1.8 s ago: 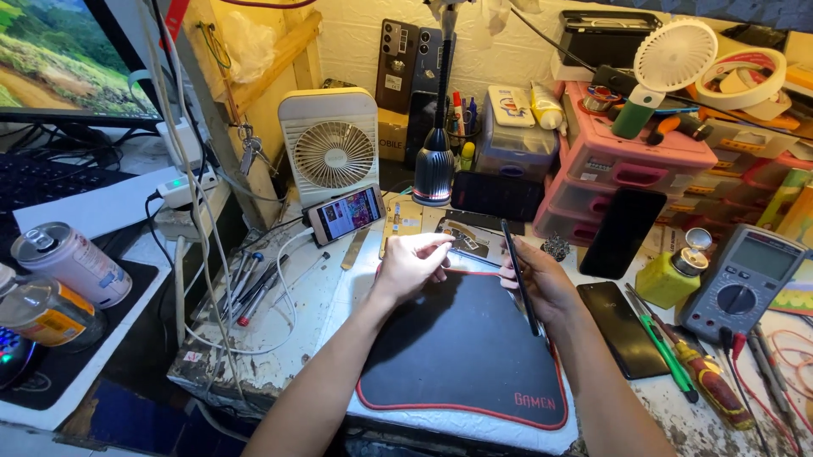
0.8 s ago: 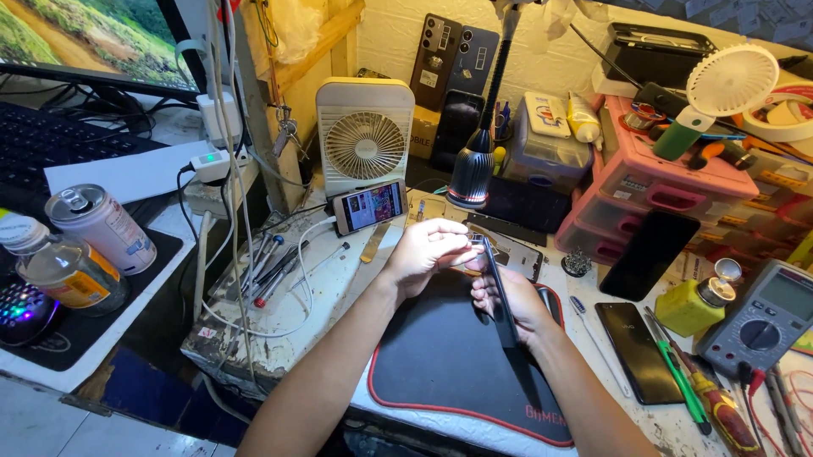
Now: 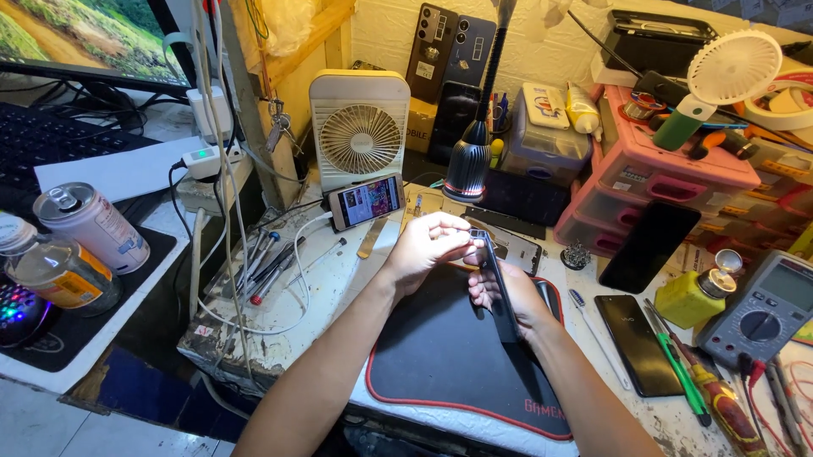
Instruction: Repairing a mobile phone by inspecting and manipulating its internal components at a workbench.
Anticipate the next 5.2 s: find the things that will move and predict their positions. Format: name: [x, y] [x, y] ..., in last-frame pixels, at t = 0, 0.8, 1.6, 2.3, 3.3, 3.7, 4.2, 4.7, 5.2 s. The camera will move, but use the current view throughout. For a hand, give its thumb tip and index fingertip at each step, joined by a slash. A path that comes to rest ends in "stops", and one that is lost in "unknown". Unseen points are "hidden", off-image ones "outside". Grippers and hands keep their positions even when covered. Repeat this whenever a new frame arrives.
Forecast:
left hand: [470, 237]/[468, 223] [461, 240]/[461, 231] [462, 243]/[466, 238] [459, 243]/[464, 238] [464, 243]/[466, 241] [459, 236]/[464, 232] [462, 250]/[470, 238] [468, 255]/[474, 243] [478, 253]/[479, 237]
right hand: [483, 263]/[470, 264] [523, 240]/[517, 243] [520, 242]/[514, 240] [518, 242]/[512, 239] [522, 245]/[516, 243] [524, 241]/[518, 239] [523, 241]/[517, 239] stops

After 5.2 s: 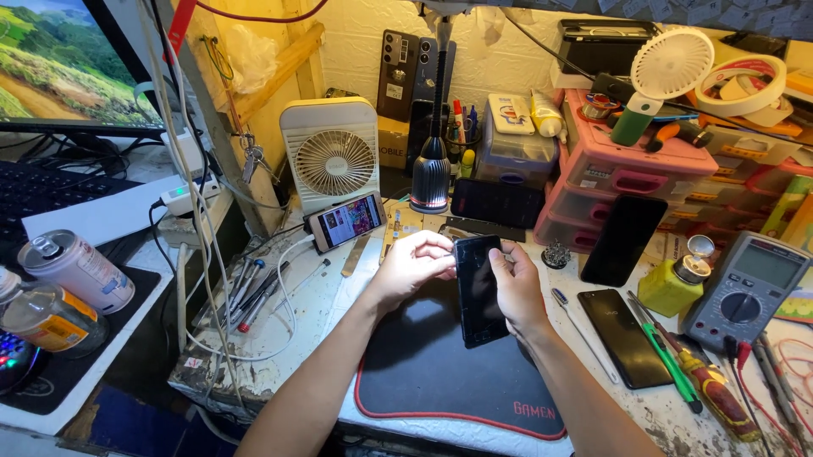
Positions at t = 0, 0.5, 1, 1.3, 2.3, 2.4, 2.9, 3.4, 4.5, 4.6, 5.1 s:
black Vivo smartphone: [480, 291] [478, 308] [477, 311] [477, 312] [478, 312] [478, 311] [478, 313] [478, 313] [469, 295] [470, 295] [477, 285]
left hand: [454, 261]/[455, 245] [456, 262]/[462, 248] [458, 265]/[460, 253] [459, 265]/[460, 253] [458, 266]/[458, 256] [455, 255]/[460, 254] [456, 265]/[458, 256] [457, 260]/[459, 255] [462, 290]/[459, 232] [464, 290]/[464, 236] [468, 280]/[460, 239]
right hand: [494, 247]/[488, 246] [460, 267]/[450, 278] [459, 266]/[451, 283] [458, 265]/[451, 284] [458, 265]/[449, 283] [460, 266]/[448, 280] [459, 266]/[448, 282] [460, 265]/[450, 282] [468, 297]/[467, 235] [473, 301]/[478, 233] [481, 287]/[446, 278]

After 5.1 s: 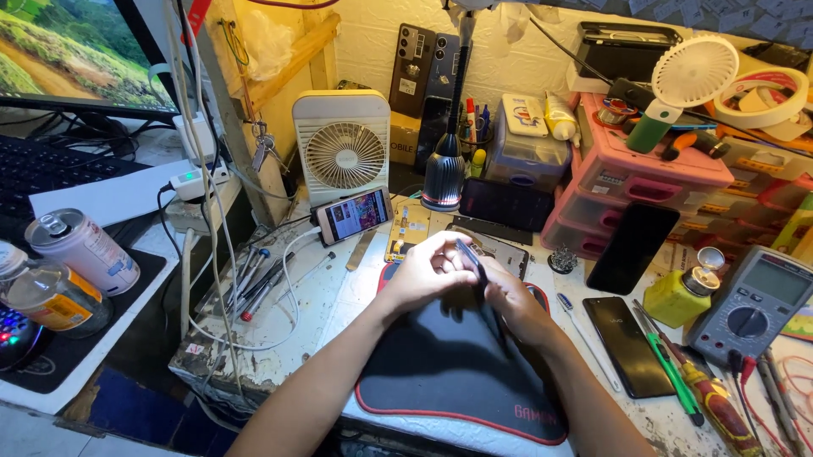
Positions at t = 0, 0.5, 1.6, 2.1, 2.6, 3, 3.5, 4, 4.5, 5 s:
black Vivo smartphone: [484, 286] [479, 287] [558, 238] [641, 250] [633, 246] stops
left hand: [475, 280]/[469, 238] [454, 252]/[457, 250] [435, 237]/[439, 231] [435, 239]/[442, 231] [437, 240]/[444, 234] [438, 240]/[445, 234] [438, 240]/[443, 237] [440, 246]/[447, 241] stops
right hand: [489, 287]/[453, 276] [499, 250]/[494, 295] [510, 253]/[572, 217] [608, 240]/[682, 236] [602, 245]/[671, 243] [602, 249]/[672, 246] [593, 259]/[669, 243] [591, 252]/[668, 242] [590, 250]/[668, 242] [595, 248]/[685, 233]

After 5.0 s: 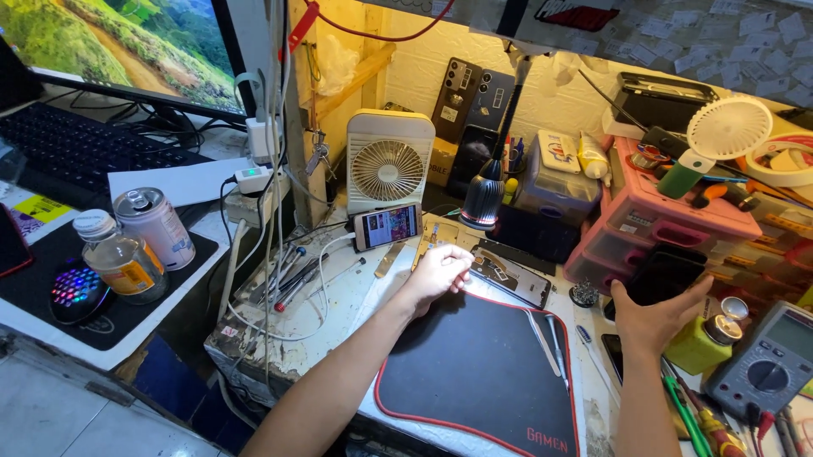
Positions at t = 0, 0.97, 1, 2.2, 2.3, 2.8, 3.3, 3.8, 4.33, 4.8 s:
black smartphone with cracked screen: [616, 355] [616, 355] [616, 355] [662, 372] [665, 362] [585, 308] [523, 281] stops
left hand: [467, 264]/[474, 263] [453, 264]/[466, 260] [453, 264]/[466, 260] [457, 254]/[465, 271] [457, 256]/[466, 272] [508, 312]/[517, 282] [514, 315]/[501, 256] [512, 312]/[494, 247] stops
right hand: [618, 283]/[710, 278] [587, 286]/[565, 303] [586, 285]/[564, 301] [604, 359]/[625, 328] [607, 331]/[638, 313] [550, 286]/[556, 259] [528, 280]/[526, 256] [514, 284]/[513, 266] [520, 287]/[511, 282] [524, 288]/[512, 289]

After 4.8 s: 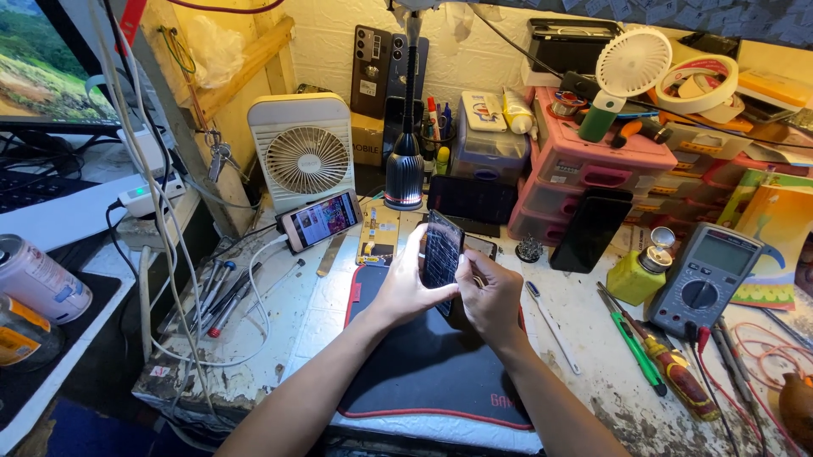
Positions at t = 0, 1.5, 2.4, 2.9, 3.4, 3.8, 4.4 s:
black smartphone with cracked screen: [441, 260] [448, 256] [443, 254] [439, 251] [422, 255] [417, 252] [406, 244]
left hand: [463, 287]/[429, 218] [462, 289]/[437, 219] [458, 286]/[432, 218] [454, 281]/[425, 213] [445, 258]/[413, 210] [440, 247]/[409, 209] [426, 230]/[395, 203]
right hand: [466, 260]/[455, 263] [476, 257]/[470, 239] [472, 256]/[467, 236] [462, 257]/[453, 246] [442, 261]/[438, 267] [442, 266]/[435, 259] [437, 277]/[428, 260]

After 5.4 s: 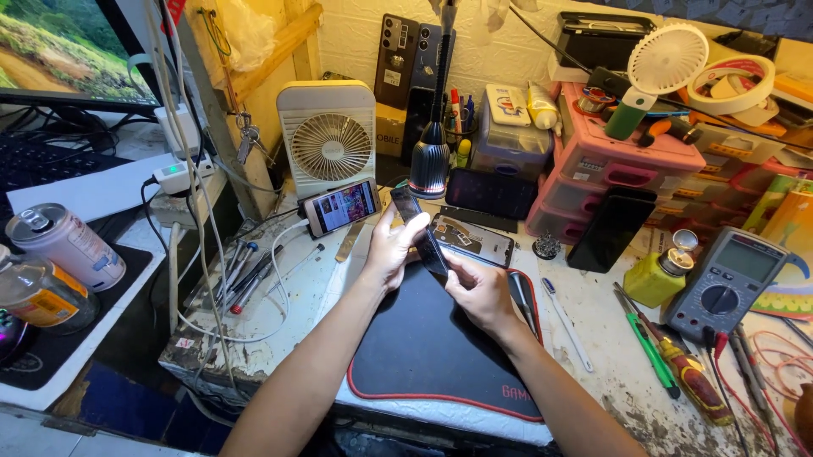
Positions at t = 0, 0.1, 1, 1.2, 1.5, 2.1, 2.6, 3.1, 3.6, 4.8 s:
black smartphone with cracked screen: [420, 232] [419, 230] [418, 234] [417, 233] [420, 235] [425, 237] [430, 238] [436, 242] [438, 243] [463, 251]
left hand: [428, 217]/[405, 194] [425, 214]/[407, 195] [420, 210]/[410, 207] [422, 211]/[410, 205] [441, 226]/[414, 204] [446, 232]/[416, 198] [449, 249]/[419, 200] [454, 260]/[426, 201] [460, 273]/[427, 200] [475, 288]/[459, 204]
right hand: [451, 273]/[440, 251] [452, 278]/[441, 256] [448, 274]/[435, 253] [449, 275]/[437, 252] [453, 279]/[441, 253] [455, 274]/[443, 249] [456, 272]/[447, 247] [455, 272]/[446, 245] [469, 259]/[464, 228] [496, 258]/[489, 240]

